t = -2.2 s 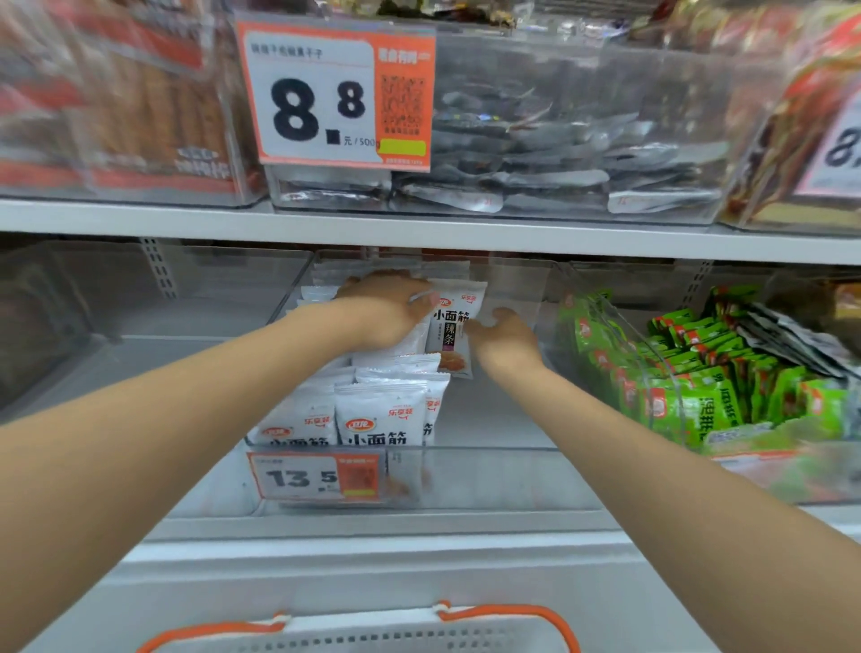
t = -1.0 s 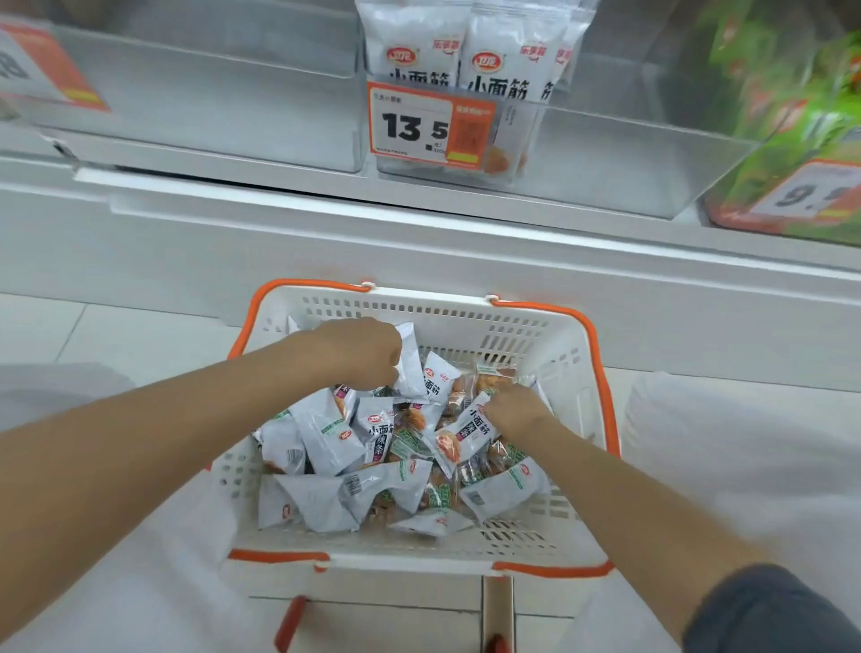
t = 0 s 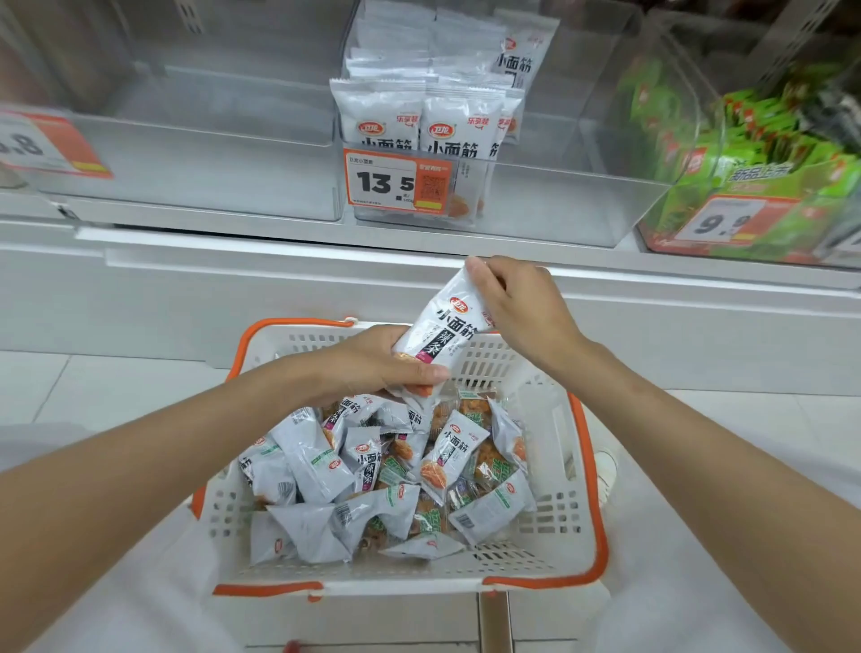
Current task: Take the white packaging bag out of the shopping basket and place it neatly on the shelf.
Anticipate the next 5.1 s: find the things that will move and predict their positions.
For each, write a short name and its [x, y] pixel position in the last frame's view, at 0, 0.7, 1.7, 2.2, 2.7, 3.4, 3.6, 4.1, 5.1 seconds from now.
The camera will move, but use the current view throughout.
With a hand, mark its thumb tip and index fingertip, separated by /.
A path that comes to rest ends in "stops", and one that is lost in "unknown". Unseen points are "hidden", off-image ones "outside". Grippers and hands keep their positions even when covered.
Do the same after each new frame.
white snack packet: [441, 334] [444, 322] [629, 47] [547, 91] [513, 83] [512, 89] [511, 88] [517, 73] [517, 73]
white snack packet: [452, 452] [452, 452] [452, 452] [452, 452] [452, 452] [452, 452] [452, 452] [452, 452] [436, 440]
left hand: [450, 377]/[446, 367] [437, 368]/[434, 360] [594, 50]/[599, 50] [506, 4]/[516, 15] [508, 20]/[519, 3] [506, 21]/[513, 14] [508, 15]/[517, 7] [488, 115]/[483, 130] [395, 398]/[396, 394]
right hand: [471, 257]/[493, 303] [487, 240]/[496, 292] [600, 102]/[602, 81] [554, 114]/[562, 102] [489, 119]/[490, 118] [518, 79]/[507, 89] [521, 93]/[529, 111] [514, 157]/[509, 158] [461, 418]/[461, 428]

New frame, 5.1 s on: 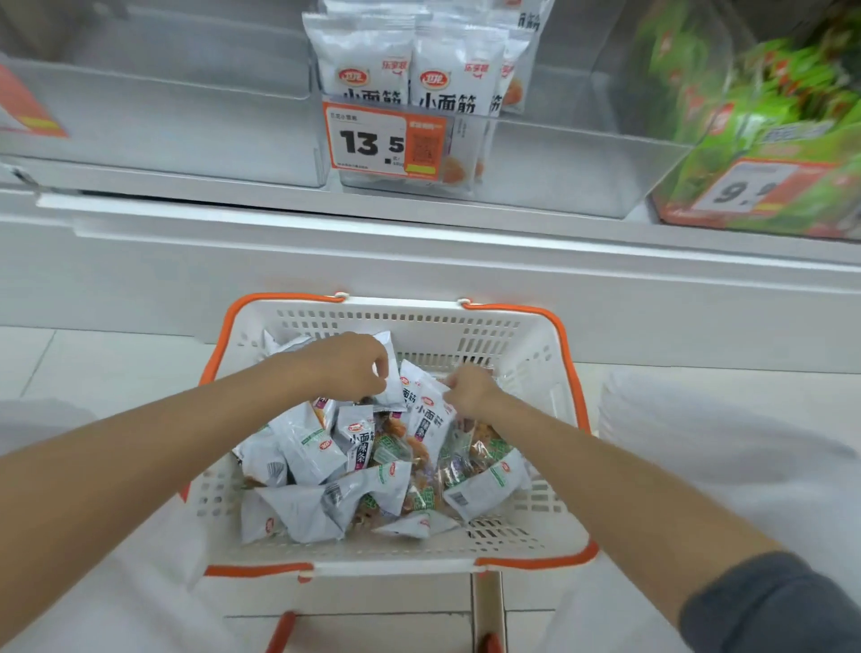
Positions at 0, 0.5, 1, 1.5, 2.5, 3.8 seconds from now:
white snack packet: [429, 420] [447, 318] [464, 306] [435, 260] [538, 38] [525, 40]
left hand: [385, 378]/[387, 374] [436, 364]/[438, 354] [458, 312]/[433, 339] [424, 283]/[434, 298] outside [458, 64]/[462, 44]
right hand: [456, 397]/[455, 408] [458, 262]/[467, 283] [487, 209]/[516, 266] [446, 282]/[436, 290] [503, 96]/[526, 91] [480, 136]/[459, 117]

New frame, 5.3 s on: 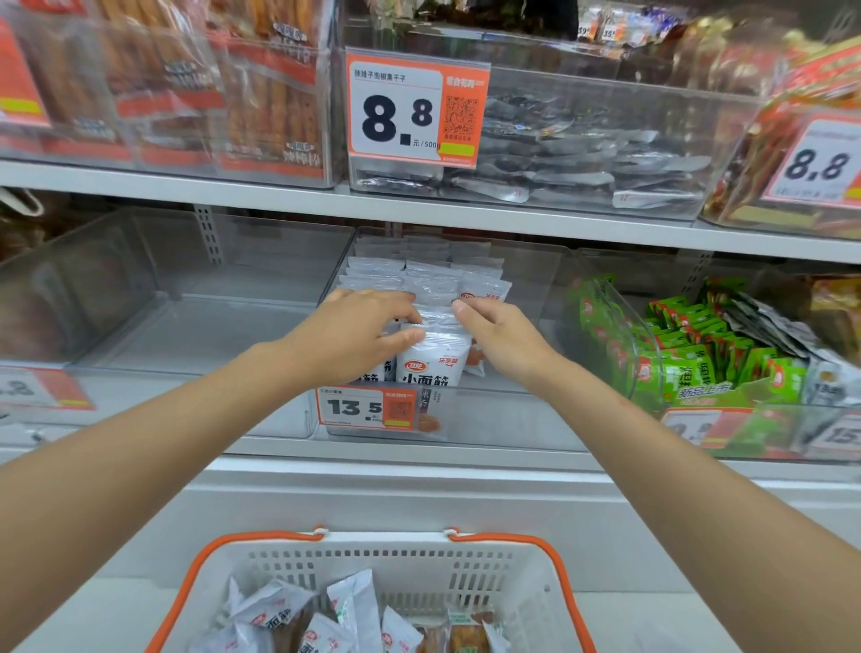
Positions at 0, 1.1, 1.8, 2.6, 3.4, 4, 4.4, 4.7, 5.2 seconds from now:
white snack packet: [400, 633] outside [419, 622] [431, 564] [445, 555] [450, 491] [533, 374] [526, 320] [477, 330]
left hand: [423, 328]/[425, 322] [328, 647]/outside outside/[362, 586] outside outside/[424, 637] [438, 528]/[444, 523] [514, 378]/[516, 382] [506, 282]/[503, 270] [462, 281]/[471, 277]
right hand: [457, 305]/[445, 309] outside [434, 606]/[435, 615] [447, 510]/[447, 544] [463, 470]/[501, 520] [445, 516]/[439, 503] [512, 436]/[517, 405] [508, 361]/[516, 342] [451, 364]/[465, 346]

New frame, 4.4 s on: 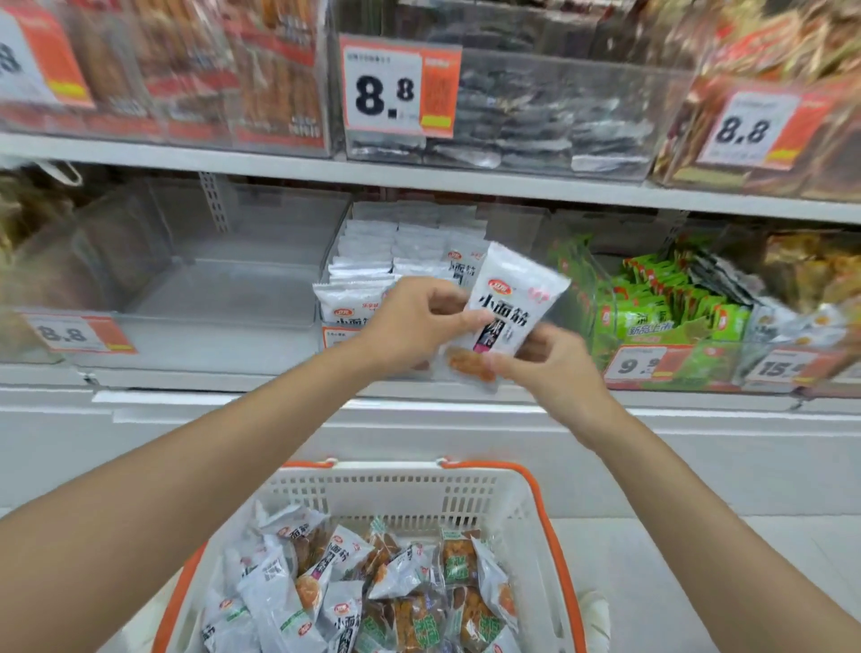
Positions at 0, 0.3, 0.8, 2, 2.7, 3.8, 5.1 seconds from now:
white snack packet: [502, 316] [502, 274] [464, 288] [471, 277] stops
white snack packet: outside outside outside outside outside [396, 501] [424, 419]
left hand: [483, 317]/[485, 321] [483, 241]/[481, 231] [448, 243]/[457, 240] [462, 252]/[460, 254] [390, 534]/[393, 541] [411, 540]/[402, 533] [421, 466]/[425, 450]
right hand: [482, 364]/[486, 339] [486, 311]/[493, 294] [439, 318]/[453, 304] [494, 290]/[486, 280] [495, 617]/[490, 617] [410, 457]/[401, 468] [437, 448]/[431, 436]

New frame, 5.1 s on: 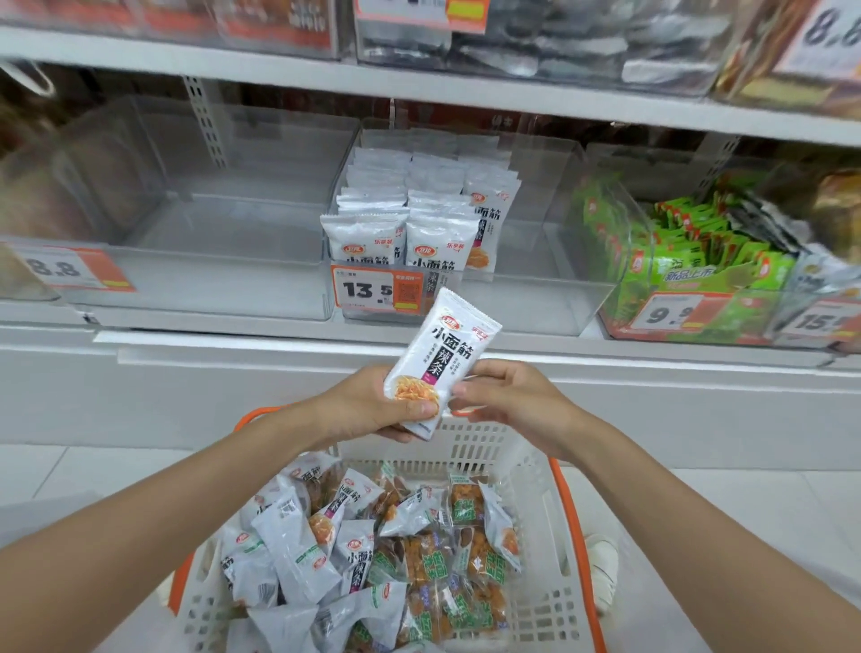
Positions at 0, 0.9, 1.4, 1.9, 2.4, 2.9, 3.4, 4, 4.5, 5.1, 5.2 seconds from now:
white snack packet: [441, 362] [496, 236] [488, 231] [489, 234] [495, 238] stops
white snack packet: [500, 525] [500, 525] [500, 525] [500, 525] [500, 525] [500, 525] [495, 505] [408, 433] [417, 441] [411, 394] [411, 393]
left hand: [437, 410]/[441, 393] [488, 182]/[488, 167] [472, 188]/[475, 188] [471, 187]/[469, 175] [479, 225]/[476, 224] [395, 456]/[393, 465] [392, 485]/[394, 492] [429, 464]/[429, 441] [418, 472]/[411, 458] [397, 386]/[396, 384] [400, 376]/[398, 382]
right hand: [454, 392]/[447, 380] [499, 264]/[500, 256] [480, 265]/[489, 250] [487, 271]/[512, 259] [496, 272]/[494, 256] [449, 471]/[437, 467] [512, 544]/[498, 536] [443, 387]/[439, 410] [446, 382]/[443, 392] [448, 406]/[447, 397] [428, 435]/[424, 415]

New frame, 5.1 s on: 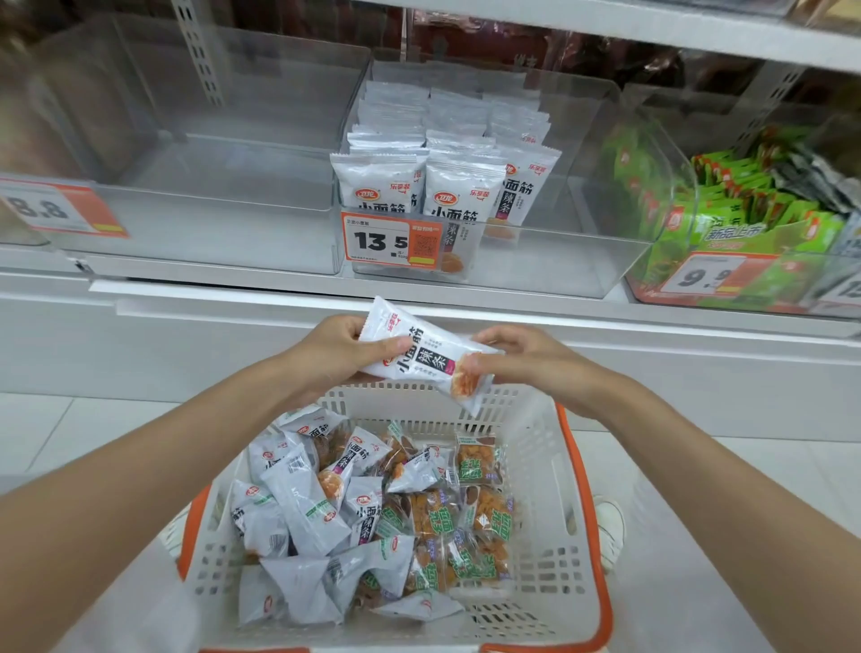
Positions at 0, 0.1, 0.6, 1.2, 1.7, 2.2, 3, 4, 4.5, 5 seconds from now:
white snack packet: [428, 354] [428, 353] [423, 351] [590, 161] [519, 186] [514, 190] [518, 191] [510, 205] stops
white snack packet: [420, 470] [420, 470] [420, 470] [420, 470] [420, 470] [420, 470] [420, 470] [420, 470] [413, 464] [415, 383]
left hand: [412, 345]/[409, 344] [414, 335]/[412, 342] [418, 320]/[405, 330] [596, 134]/[598, 106] [522, 147]/[521, 140] [512, 144]/[511, 140] [529, 132]/[524, 124] [346, 426]/[360, 433] [354, 440]/[367, 441] [413, 420]/[408, 374]
right hand: [465, 367]/[463, 359] [444, 397]/[439, 376] [439, 408]/[437, 394] [553, 229]/[555, 199] [508, 231]/[515, 221] [507, 232]/[514, 227] [513, 221]/[535, 223] [440, 484]/[431, 440] [423, 456]/[449, 466] [440, 350]/[439, 395]

